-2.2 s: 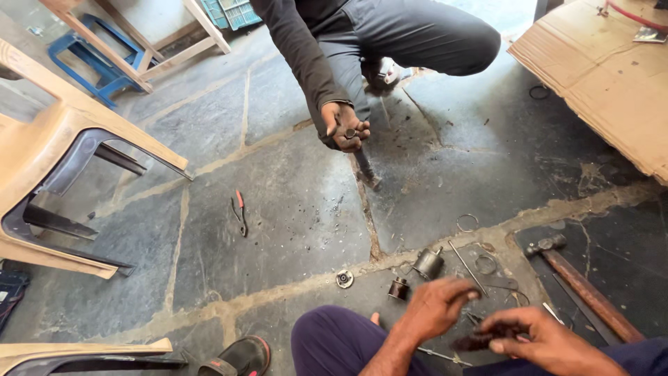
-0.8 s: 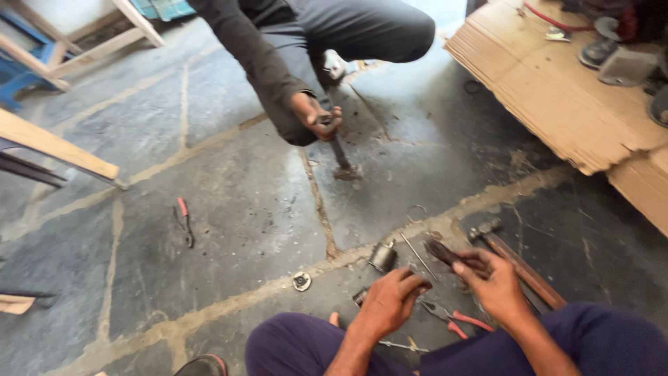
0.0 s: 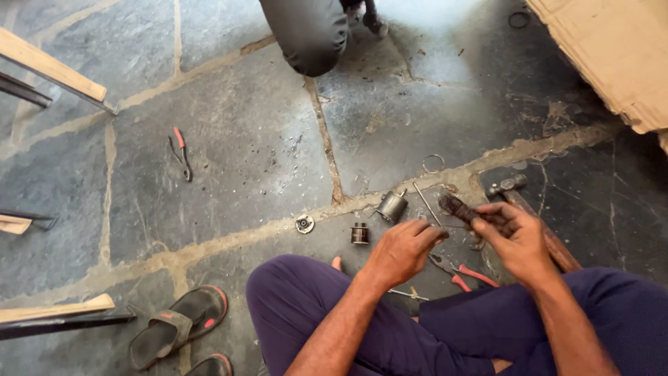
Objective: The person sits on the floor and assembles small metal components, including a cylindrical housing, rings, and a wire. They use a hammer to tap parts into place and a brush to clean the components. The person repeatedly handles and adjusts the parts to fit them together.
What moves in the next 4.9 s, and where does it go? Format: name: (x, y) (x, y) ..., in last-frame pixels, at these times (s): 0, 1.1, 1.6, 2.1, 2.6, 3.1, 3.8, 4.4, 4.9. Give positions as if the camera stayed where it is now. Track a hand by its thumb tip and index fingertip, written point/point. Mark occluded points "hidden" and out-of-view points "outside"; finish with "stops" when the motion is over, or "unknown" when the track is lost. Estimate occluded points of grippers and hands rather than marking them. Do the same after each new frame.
dark worn brush: (459, 209) (442, 257) (433, 259) (439, 268) (469, 227) (475, 202) (463, 229) (479, 229) (446, 276)
left hand: (433, 239)/(437, 230) (443, 233)/(445, 229) (413, 225)/(421, 219) (428, 228)/(436, 221) (431, 227)/(444, 219) (433, 237)/(449, 226) (428, 221)/(437, 215) (441, 233)/(456, 226) (433, 225)/(445, 217)
right hand: (475, 222)/(472, 210) (393, 261)/(391, 252) (451, 258)/(448, 248) (457, 264)/(449, 252) (476, 233)/(471, 224) (480, 220)/(478, 210) (472, 235)/(464, 224) (474, 238)/(476, 226) (475, 274)/(468, 262)

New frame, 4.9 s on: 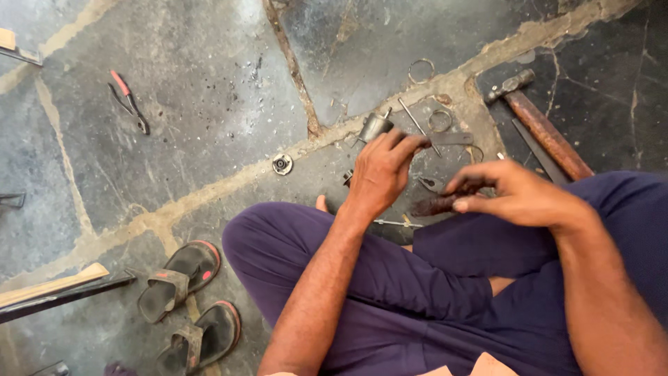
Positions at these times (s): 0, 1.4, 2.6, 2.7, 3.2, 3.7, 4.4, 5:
dark worn brush: (436, 205) (475, 104) (435, 200) (453, 165) (431, 190) (424, 194) (436, 192) (461, 157)
left hand: (414, 153)/(428, 141) (425, 167)/(432, 157) (411, 145)/(414, 137) (415, 151)/(421, 142) (413, 154)/(420, 144) (408, 152)/(409, 141) (401, 139)/(404, 135) (412, 151)/(416, 142)
right hand: (468, 198)/(460, 185) (481, 130)/(479, 116) (462, 196)/(454, 182) (472, 169)/(465, 153) (456, 186)/(446, 174) (443, 196)/(436, 183) (454, 190)/(439, 175) (461, 169)/(455, 153)

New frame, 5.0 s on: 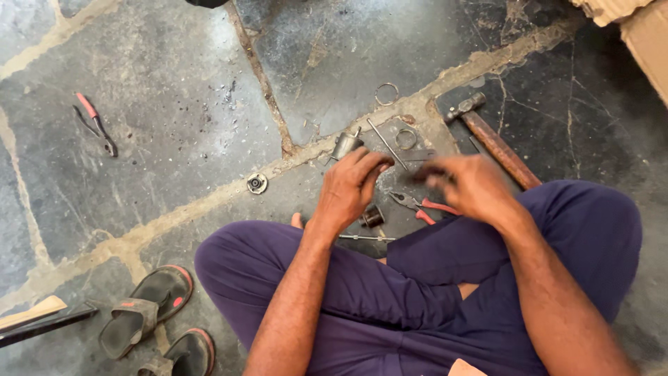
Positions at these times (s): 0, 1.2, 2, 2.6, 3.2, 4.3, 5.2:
dark worn brush: (430, 172) (425, 138) (419, 177) (436, 139) (426, 149) (458, 117) (413, 189)
left hand: (385, 166)/(388, 158) (380, 161)/(384, 152) (383, 160)/(386, 151) (390, 163)/(392, 155) (392, 169)/(392, 161) (408, 181)/(413, 173) (385, 170)/(395, 161)
right hand: (430, 183)/(425, 168) (436, 152)/(439, 135) (425, 184)/(419, 169) (444, 152)/(446, 136) (432, 159)/(431, 145) (471, 134)/(464, 122) (419, 191)/(415, 181)

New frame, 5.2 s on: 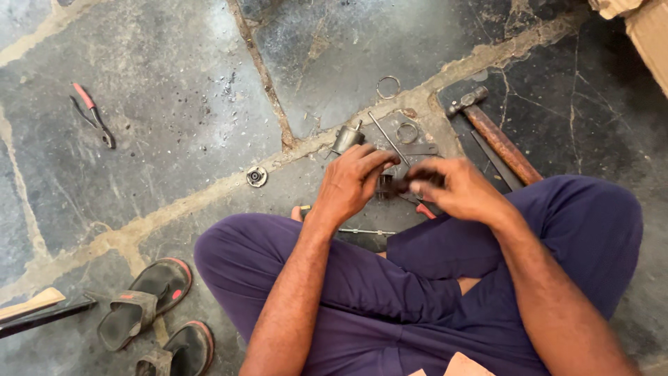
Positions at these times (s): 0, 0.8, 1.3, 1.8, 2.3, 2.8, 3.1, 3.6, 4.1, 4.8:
dark worn brush: (409, 185) (390, 202) (417, 151) (437, 125) (442, 120) (433, 154) (423, 153) (415, 142) (416, 136) (397, 183)
left hand: (381, 166)/(391, 156) (382, 162)/(390, 155) (380, 159)/(385, 151) (389, 172)/(395, 165) (398, 178)/(403, 170) (398, 178)/(400, 167) (383, 166)/(390, 155) (394, 177)/(397, 166) (398, 175)/(402, 166) (384, 170)/(388, 171)
right hand: (415, 187)/(411, 177) (409, 199)/(401, 190) (426, 160)/(429, 148) (445, 137)/(448, 126) (458, 139)/(454, 126) (454, 161)/(445, 148) (431, 160)/(433, 146) (427, 155)/(429, 139) (431, 152)/(433, 139) (409, 194)/(402, 174)

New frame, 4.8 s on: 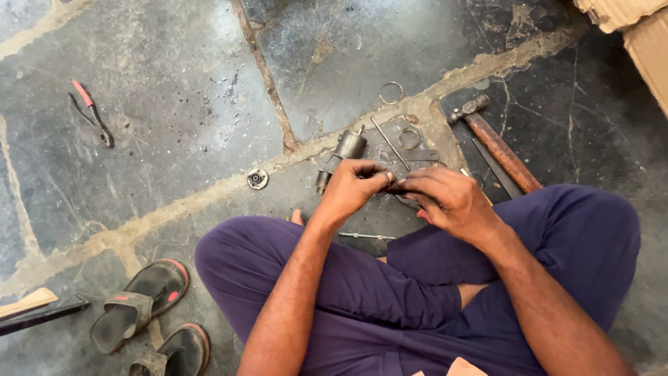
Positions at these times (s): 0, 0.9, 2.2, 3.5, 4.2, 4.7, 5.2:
dark worn brush: (402, 188) (429, 132) hidden hidden hidden hidden hidden
dark cylindrical metal sleeve: (324, 181) hidden (335, 147) (389, 131) (399, 139) (403, 135) (407, 135)
thin metal ring: (438, 172) (438, 172) (419, 136) (400, 131) (416, 129) (413, 138) (414, 142)
left hand: (389, 175)/(392, 176) (321, 156)/(292, 133) (354, 157)/(332, 127) (396, 148)/(385, 118) (402, 154)/(398, 121) (406, 147)/(405, 128) (392, 141)/(410, 116)
right hand: (413, 200)/(407, 180) (445, 141)/(453, 130) (424, 156)/(428, 134) (417, 147)/(417, 131) (413, 150)/(423, 143) (418, 151)/(426, 146) (425, 162)/(420, 155)

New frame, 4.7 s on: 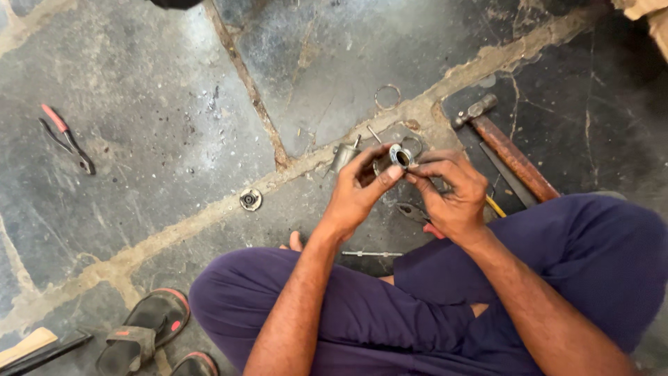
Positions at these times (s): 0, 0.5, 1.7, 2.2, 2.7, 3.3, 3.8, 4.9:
dark cylindrical metal sleeve: (392, 160) (396, 167) (385, 154) (394, 157) (397, 163) (400, 154) (371, 142) (431, 126)
thin metal ring: (405, 159) (406, 168) (376, 151) (396, 157) (399, 163) (396, 156) (362, 147) hidden
left hand: (398, 169)/(396, 143) (380, 173)/(400, 136) (398, 172)/(381, 126) (391, 168)/(390, 136) (396, 175)/(397, 145) (393, 168)/(393, 135) (354, 147)/(360, 141) (363, 191)/(377, 151)
right hand: (412, 173)/(420, 168) (420, 189)/(414, 184) (407, 186)/(412, 153) (412, 170)/(412, 153) (409, 180)/(418, 164) (412, 175)/(415, 160) (408, 189)/(400, 179) (439, 149)/(445, 140)

